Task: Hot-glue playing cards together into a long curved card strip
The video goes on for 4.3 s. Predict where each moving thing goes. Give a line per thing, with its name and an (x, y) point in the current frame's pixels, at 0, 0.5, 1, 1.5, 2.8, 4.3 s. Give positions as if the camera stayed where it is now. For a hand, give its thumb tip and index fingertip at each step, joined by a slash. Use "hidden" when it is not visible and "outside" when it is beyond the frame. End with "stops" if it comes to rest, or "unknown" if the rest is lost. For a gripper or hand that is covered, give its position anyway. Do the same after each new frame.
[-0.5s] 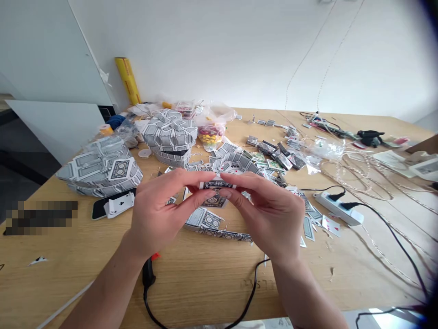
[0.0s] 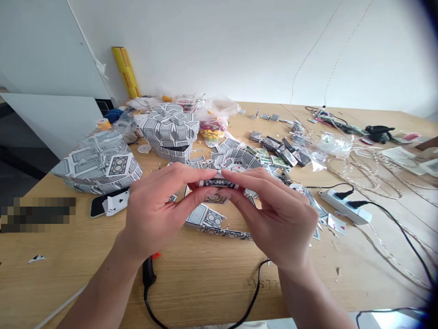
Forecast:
playing card with dark patterned back (red hearts): (216, 188) (219, 186) (220, 186) (219, 183) (222, 190) (215, 200)
left hand: (216, 188)/(222, 174) (218, 188)/(228, 176) (217, 186)/(225, 178) (220, 186)/(220, 166) (225, 192)/(221, 179) (218, 186)/(225, 185)
right hand: (227, 192)/(220, 172) (229, 189)/(218, 173) (232, 184)/(215, 175) (234, 183)/(223, 177) (239, 177)/(231, 173) (226, 189)/(223, 196)

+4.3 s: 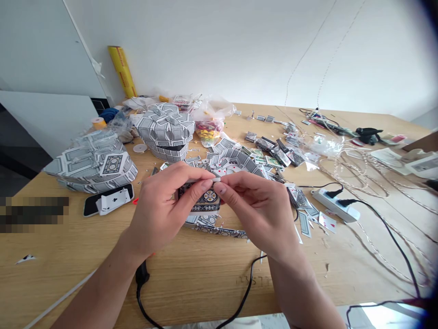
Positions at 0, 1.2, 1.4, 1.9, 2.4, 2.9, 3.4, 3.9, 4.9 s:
playing card with dark patterned back (red hearts): (205, 196) (192, 187) (192, 188) (195, 188) (192, 188) (191, 186) (189, 181) (206, 190) (211, 192)
left hand: (208, 183)/(215, 181) (198, 174)/(199, 176) (199, 175)/(200, 177) (198, 173)/(199, 176) (197, 171)/(198, 175) (193, 169)/(195, 172) (184, 162)/(186, 164) (202, 174)/(202, 182) (206, 179)/(203, 190)
right hand: (215, 186)/(213, 193) (203, 186)/(200, 188) (203, 187)/(202, 192) (213, 179)/(211, 203) (207, 187)/(211, 205) (203, 187)/(208, 208) (202, 187)/(200, 196) (218, 180)/(211, 185) (223, 173)/(226, 200)

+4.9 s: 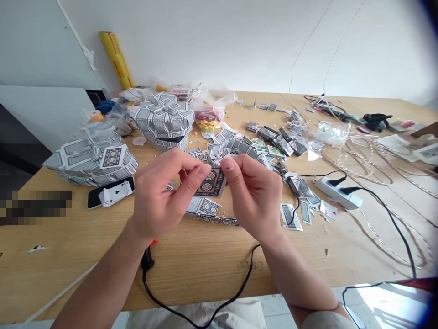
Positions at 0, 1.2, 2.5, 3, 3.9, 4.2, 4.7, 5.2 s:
playing card with dark patterned back (red hearts): (211, 180) (214, 165) (208, 174) (209, 170) (212, 173) (197, 217) (189, 267) (182, 247)
long curved strip of glued playing cards: (224, 219) (224, 219) (224, 219) (224, 219) (224, 219) (224, 219) (224, 219) (242, 235)
left hand: (205, 167)/(203, 178) (217, 189)/(212, 194) (202, 169)/(202, 155) (205, 169)/(214, 151) (208, 183)/(204, 141) (189, 219)/(183, 210) (177, 262)/(182, 268) (171, 251)/(176, 251)
right hand: (223, 159)/(227, 188) (227, 157)/(238, 143) (214, 171)/(213, 155) (217, 173)/(214, 152) (218, 172)/(226, 147) (201, 236)/(203, 208) (207, 262)/(197, 263) (195, 214)/(193, 214)

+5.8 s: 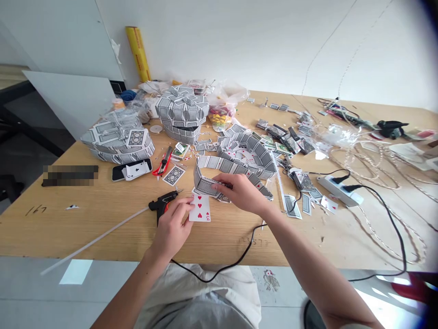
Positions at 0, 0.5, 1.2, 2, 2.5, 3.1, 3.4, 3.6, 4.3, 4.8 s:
playing card with dark patterned back (red hearts): (200, 207) (201, 207) (201, 209) (200, 212) (205, 218) (208, 214) (208, 212) (207, 212) (212, 211) (213, 211)
long curved strip of glued playing cards: (218, 190) (216, 189) (211, 191) (216, 203) (251, 215) (251, 216) (254, 215) stops
left hand: (189, 210)/(195, 210) (192, 209)/(195, 209) (190, 206)/(191, 200) (192, 212)/(190, 201) (194, 218)/(192, 208) (201, 216)/(207, 211) (202, 210)/(204, 214) (204, 211)/(208, 208) (205, 211)/(210, 212) (207, 212)/(213, 210)
right hand: (213, 185)/(212, 187) (213, 185)/(212, 188) (210, 190)/(209, 193) (208, 201)/(204, 206) (216, 220)/(211, 216) (214, 216)/(209, 211) (211, 215)/(210, 216) (213, 214)/(211, 216) (213, 214)/(210, 209) (213, 214)/(213, 207)

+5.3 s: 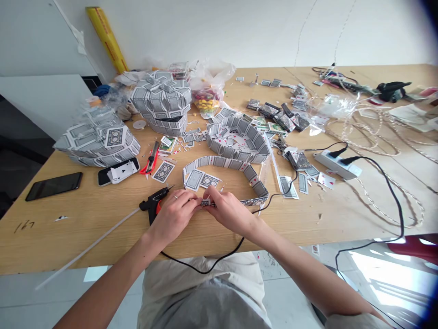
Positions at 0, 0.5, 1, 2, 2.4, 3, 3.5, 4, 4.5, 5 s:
right hand: (206, 206)/(204, 199) (204, 205)/(206, 206) (208, 204)/(208, 210) (207, 211)/(206, 211) (208, 210)/(206, 210) (208, 209)/(205, 212) (208, 208)/(206, 212) (207, 209)/(204, 197) (208, 209)/(208, 201) (207, 210)/(206, 200)

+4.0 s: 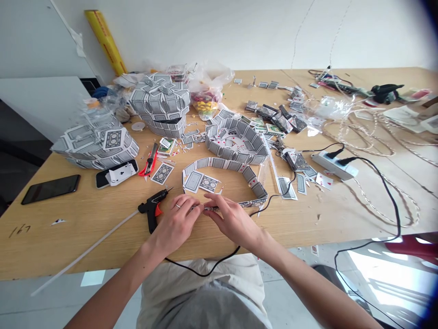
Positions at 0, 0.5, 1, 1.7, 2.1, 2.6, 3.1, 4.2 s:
playing card with dark patterned back (red hearts): (207, 208) (211, 209) (209, 209) (202, 208) (199, 208) stops
left hand: (197, 212)/(205, 209) (198, 212)/(210, 207) (198, 211)/(205, 210) (195, 211)/(196, 210) stops
right hand: (206, 211)/(203, 199) (207, 211)/(207, 203) (206, 212)/(205, 202) (206, 211)/(204, 208) (204, 212)/(202, 214) stops

